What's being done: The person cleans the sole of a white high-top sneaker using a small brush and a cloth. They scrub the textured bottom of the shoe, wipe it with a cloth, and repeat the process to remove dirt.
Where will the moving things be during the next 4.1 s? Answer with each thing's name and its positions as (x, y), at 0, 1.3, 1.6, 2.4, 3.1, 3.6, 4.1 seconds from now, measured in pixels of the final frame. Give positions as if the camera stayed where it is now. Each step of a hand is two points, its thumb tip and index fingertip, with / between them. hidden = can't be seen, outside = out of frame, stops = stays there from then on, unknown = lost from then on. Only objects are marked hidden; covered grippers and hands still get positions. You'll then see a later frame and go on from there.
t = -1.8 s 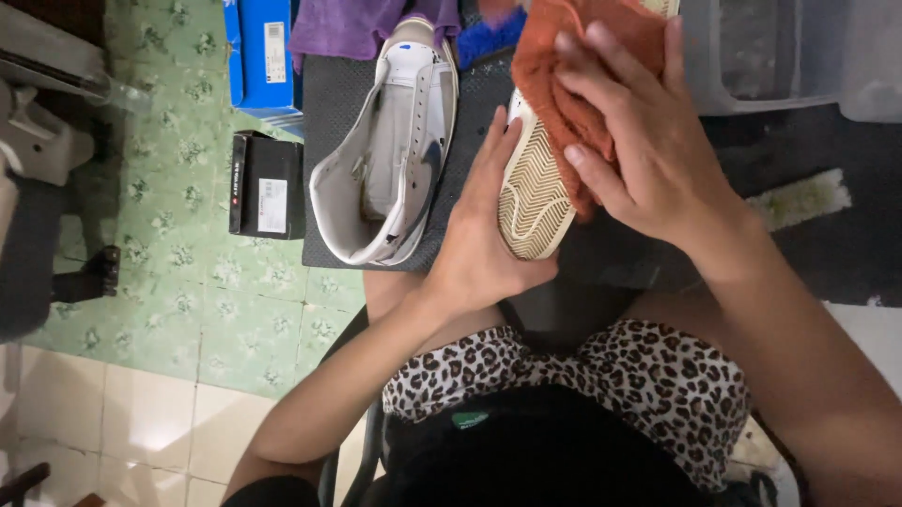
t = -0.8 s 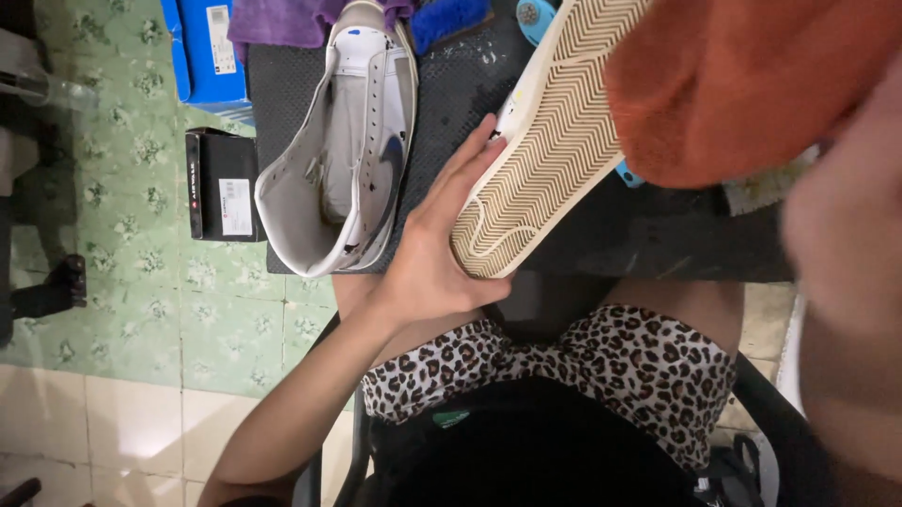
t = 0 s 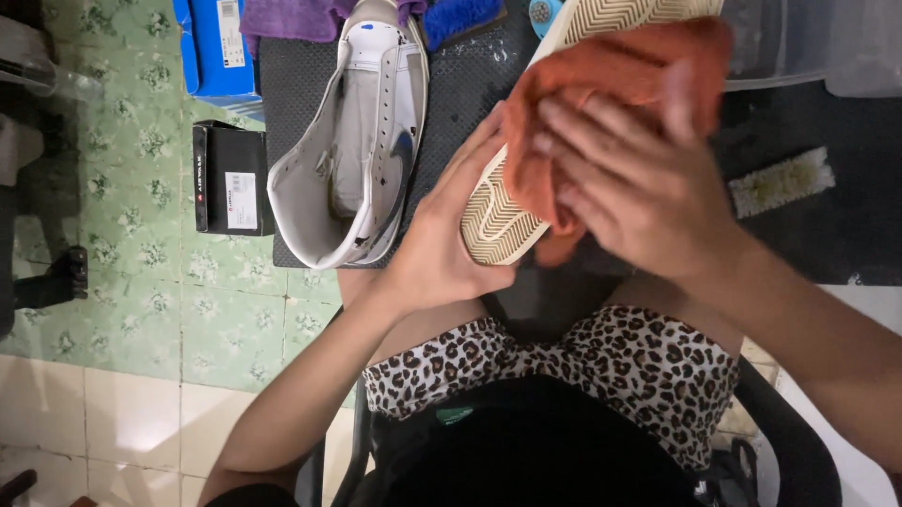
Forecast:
white high-top sneaker with cream sole: (564, 120) (571, 99) (544, 111) (507, 94) (507, 101) (507, 109) (511, 99)
orange cloth: (606, 106) (752, 33) outside outside stops
light blue long-handled brush: (544, 16) (544, 16) (544, 16) (544, 16) (688, 94) (804, 33) (867, 44)
left hand: (514, 261)/(508, 132) (520, 267)/(491, 155) (522, 268)/(480, 162) (541, 268)/(462, 149) (541, 257)/(457, 139) (542, 254)/(452, 132) (544, 258)/(458, 129)
right hand: (548, 181)/(537, 148) outside outside (550, 201)/(567, 132) (718, 157)/(709, 124) (817, 94)/(809, 72) (889, 101)/(899, 67)

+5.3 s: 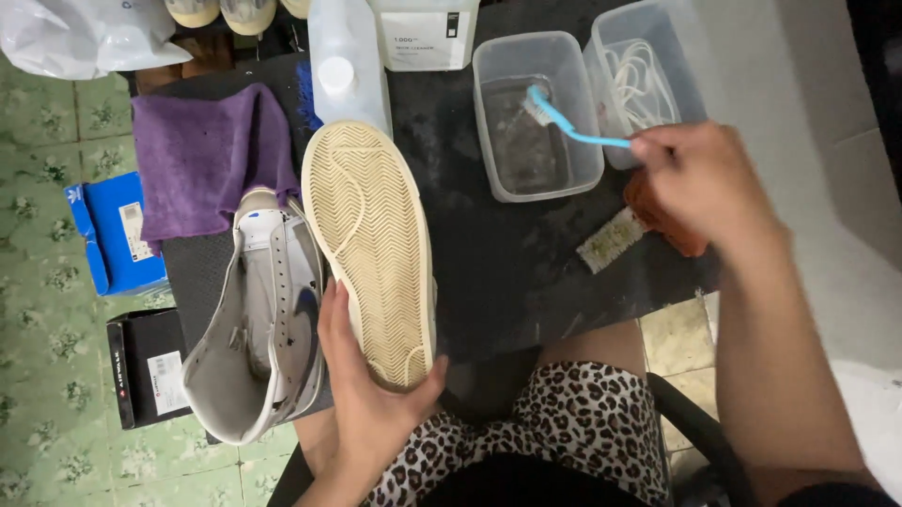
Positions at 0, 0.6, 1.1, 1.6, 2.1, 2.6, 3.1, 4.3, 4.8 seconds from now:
white high-top sneaker with cream sole: (374, 253) (404, 208) (419, 200) (449, 211) (453, 217) (442, 207) (426, 200) (422, 211) (403, 210)
light blue long-handled brush: (599, 141) (620, 194) (617, 201) (607, 165) (526, 179) (447, 310) (484, 296) (520, 320) (509, 310)
left hand: (442, 360)/(340, 286) (435, 346)/(363, 276) (432, 332)/(373, 259) (442, 334)/(403, 251) (437, 340)/(393, 257) (426, 327)/(382, 250) (417, 328)/(368, 246) (415, 331)/(365, 253) (407, 330)/(351, 252)
right hand: (635, 149)/(621, 153) (675, 191)/(663, 177) (651, 203)/(652, 180) (616, 183)/(610, 185) (547, 208)/(542, 209) (498, 357)/(486, 314) (535, 326)/(513, 293) (577, 362)/(527, 306) (573, 352)/(523, 299)

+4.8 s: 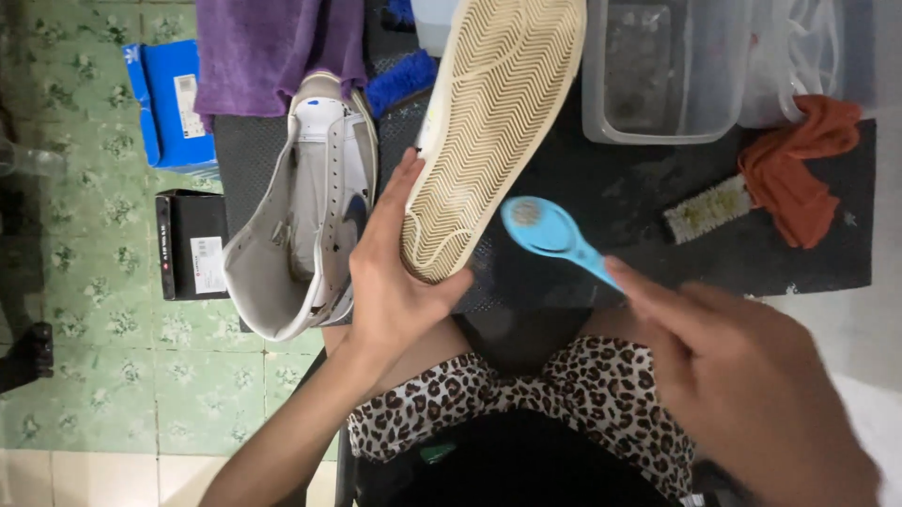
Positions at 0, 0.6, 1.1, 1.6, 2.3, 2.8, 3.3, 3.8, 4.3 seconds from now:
white high-top sneaker with cream sole: (490, 124) (504, 126) (499, 122) (510, 127) (496, 122) (501, 130) (506, 135) stops
light blue long-handled brush: (598, 268) (512, 259) (522, 239) (590, 181) (583, 194) (556, 221) (564, 239) (577, 241) (561, 240)
left hand: (463, 266)/(420, 162) (461, 268)/(427, 168) (461, 267)/(422, 167) (466, 270)/(435, 175) (460, 265)/(422, 169) (462, 271)/(427, 172) (465, 274)/(430, 174) (466, 273)/(430, 171) (465, 273)/(435, 178)
right hand: (651, 332)/(605, 258) (577, 300)/(529, 254) (582, 276)/(538, 229) (633, 245)/(589, 199) (613, 228)/(606, 193) (581, 251)/(559, 202) (613, 256)/(547, 225) (588, 262)/(588, 267) (561, 265)/(598, 275)

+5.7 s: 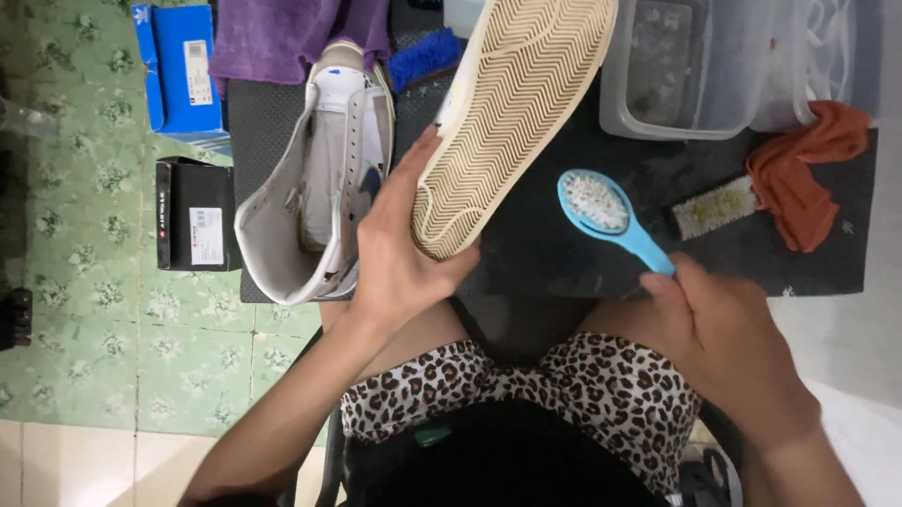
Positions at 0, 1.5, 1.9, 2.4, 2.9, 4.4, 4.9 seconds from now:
white high-top sneaker with cream sole: (513, 104) (535, 120) (528, 114) (521, 118) (525, 122) (517, 149) (521, 150)
light blue long-handled brush: (654, 256) (603, 230) (583, 238) (655, 228) (710, 171) (504, 57) (486, 65)
left hand: (470, 243)/(436, 141) (473, 256)/(459, 158) (467, 250)/(445, 152) stops
right hand: (645, 288)/(645, 296) (598, 256)/(645, 272) (578, 258)/(602, 257) (650, 245)/(698, 256) (691, 184)/(669, 219) (480, 40)/(465, 45) (460, 51)/(461, 77)

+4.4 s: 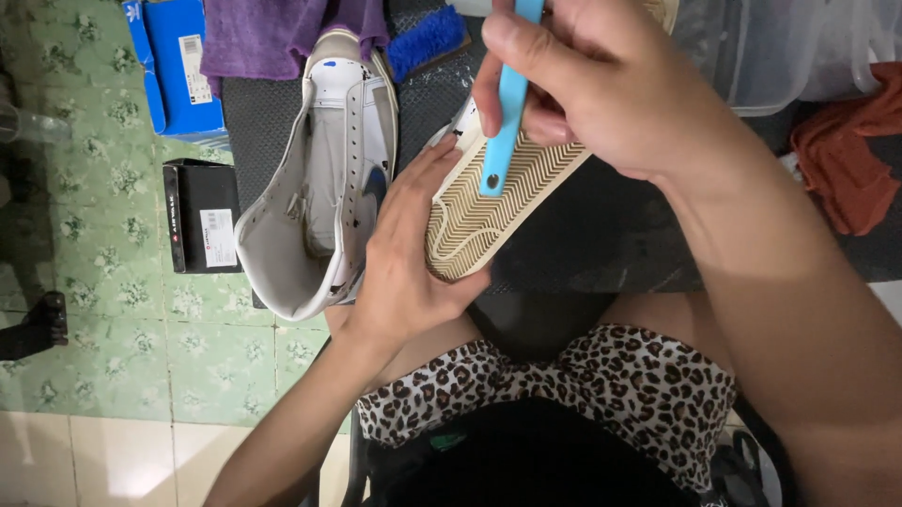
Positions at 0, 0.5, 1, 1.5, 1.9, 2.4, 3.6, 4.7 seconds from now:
white high-top sneaker with cream sole: (536, 148) (540, 149) (515, 113) (539, 119) (543, 116) (546, 119) (546, 121) (539, 119)
light blue long-handled brush: (519, 49) (497, 58) (717, 96) (709, 75) (715, 72) (720, 79) (704, 92) (688, 84)
left hand: (487, 257)/(456, 156) (493, 259)/(459, 159) (475, 248)/(427, 155) (493, 265)/(472, 194) (494, 262)/(476, 194) (482, 251)/(476, 196) (454, 263)/(488, 193) (464, 249)/(474, 193)
right hand: (490, 31)/(473, 37) (467, 43)/(470, 72) (694, 49)/(682, 89) (562, 149)/(623, 140) (561, 151)/(627, 144) (557, 159)/(619, 136) (551, 163)/(615, 159) (546, 159)/(614, 156)

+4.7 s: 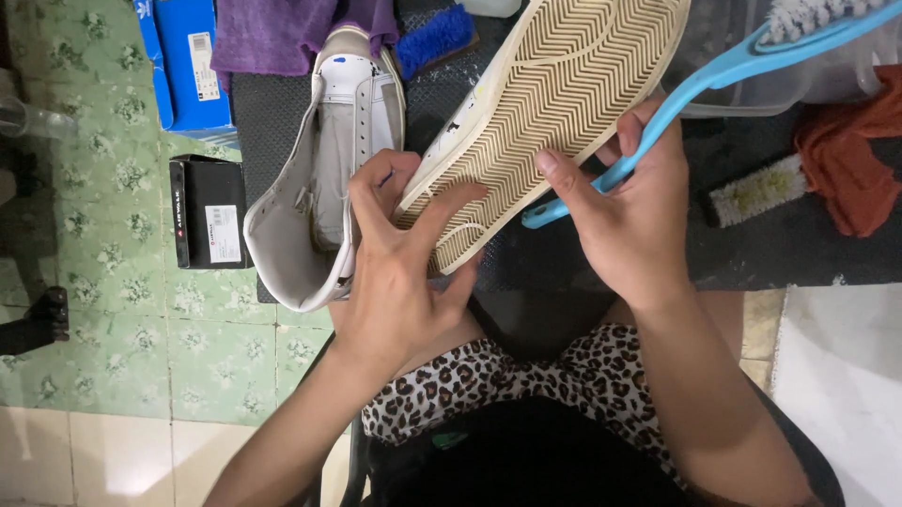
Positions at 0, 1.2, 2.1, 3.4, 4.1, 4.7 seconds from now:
white high-top sneaker with cream sole: (544, 120) (543, 123) (540, 123) (557, 125) (563, 123) (562, 115)
left hand: (468, 247)/(480, 191) (459, 263)/(481, 194) (459, 242)/(438, 221) (429, 202)/(405, 144) (431, 224)/(431, 220) (490, 269)/(475, 143)
right hand: (550, 159)/(617, 157) (540, 166)/(607, 169) (547, 155)/(616, 158) (571, 164)/(643, 165) (568, 167)/(642, 166) (611, 159)/(638, 145)

